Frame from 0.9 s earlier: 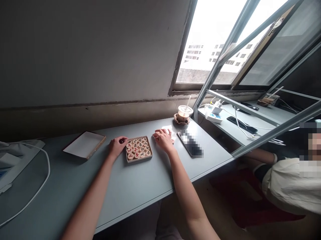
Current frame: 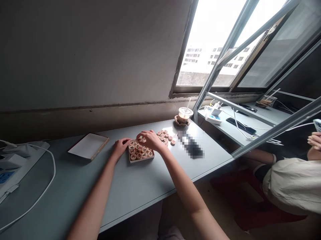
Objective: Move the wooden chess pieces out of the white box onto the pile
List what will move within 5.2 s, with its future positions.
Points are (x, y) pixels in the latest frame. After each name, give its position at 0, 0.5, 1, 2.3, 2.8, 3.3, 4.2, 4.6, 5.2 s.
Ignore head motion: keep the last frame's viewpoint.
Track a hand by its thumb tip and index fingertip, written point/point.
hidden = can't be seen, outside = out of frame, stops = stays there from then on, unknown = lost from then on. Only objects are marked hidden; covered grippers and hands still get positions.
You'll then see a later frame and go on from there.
round wooden piece, red character: (140, 140) (160, 139) hidden hidden hidden hidden hidden hidden hidden
left hand: (130, 140)/(132, 141) (130, 140)/(132, 141) (129, 140)/(131, 139) (129, 143)/(131, 144) (129, 143)/(126, 137) (129, 143)/(126, 146) (125, 141)/(122, 137) stops
right hand: (139, 142)/(138, 140) (161, 140)/(157, 138) (169, 157)/(165, 156) unknown

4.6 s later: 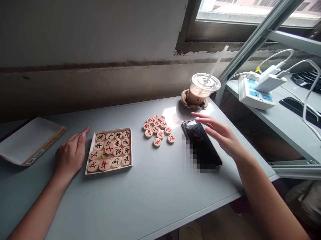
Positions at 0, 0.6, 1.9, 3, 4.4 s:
left hand: (83, 135)/(88, 128) (86, 135)/(90, 129) (89, 138)/(91, 129) (88, 138)/(91, 129) (89, 143)/(94, 136)
right hand: (207, 127)/(196, 122) (218, 144)/(214, 130) (205, 120)/(191, 123) (196, 118)/(185, 123) (104, 158)/(97, 155)

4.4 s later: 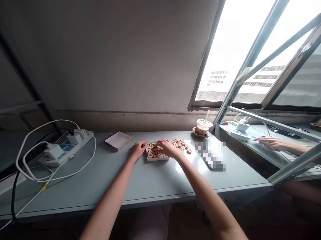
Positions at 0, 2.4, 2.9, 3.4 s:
right hand: (157, 150)/(153, 148) (152, 151)/(149, 149) (160, 146)/(159, 144) (164, 147)/(159, 146)

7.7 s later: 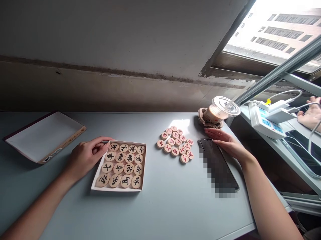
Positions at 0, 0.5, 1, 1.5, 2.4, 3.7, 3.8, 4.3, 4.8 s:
round wooden piece, black character: (139, 159) (139, 159) (139, 159) (139, 159) (139, 159) (135, 158) (135, 159) (150, 149) (162, 142)
round wooden piece, black character: (138, 169) (138, 169) (138, 169) (138, 169) (138, 169) (138, 169) (138, 169) (155, 146) hidden
right hand: (213, 140)/(208, 129) (213, 135)/(207, 125) (207, 134)/(198, 131) (130, 155)/(121, 147) (138, 152)/(138, 148) (130, 164)/(131, 160) (129, 163)/(131, 158) (154, 145)/(155, 145) (128, 179)/(129, 174)

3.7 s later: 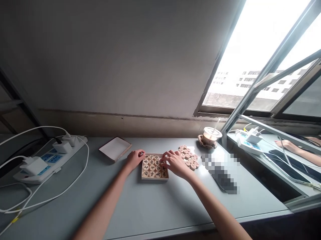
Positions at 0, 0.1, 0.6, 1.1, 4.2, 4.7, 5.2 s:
round wooden piece, black character: (163, 162) (163, 163) (171, 159) (177, 155) stops
round wooden piece, black character: (164, 169) (164, 169) (173, 159) hidden (178, 161) stops
right hand: (162, 164)/(161, 163) (161, 163)/(161, 162) (173, 156)/(173, 157) (162, 172)/(161, 170) (232, 176)/(228, 185) (225, 161)/(218, 161) (207, 151)/(202, 151)

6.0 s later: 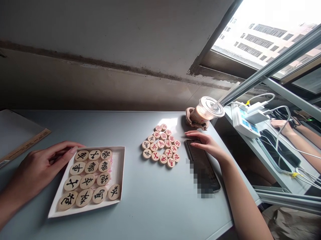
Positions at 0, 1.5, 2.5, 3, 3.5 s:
round wooden piece, black character: (114, 192) (114, 192) (109, 200) (150, 175) (148, 175)
left hand: (76, 149)/(79, 149) (77, 149)/(81, 149) (73, 155)/(80, 150) (69, 156)/(78, 151) (72, 155)/(81, 150)
right hand: (192, 144)/(187, 136) (200, 143)/(199, 143) (104, 206)/(108, 199) (149, 171)/(151, 166) (137, 173)/(132, 164)

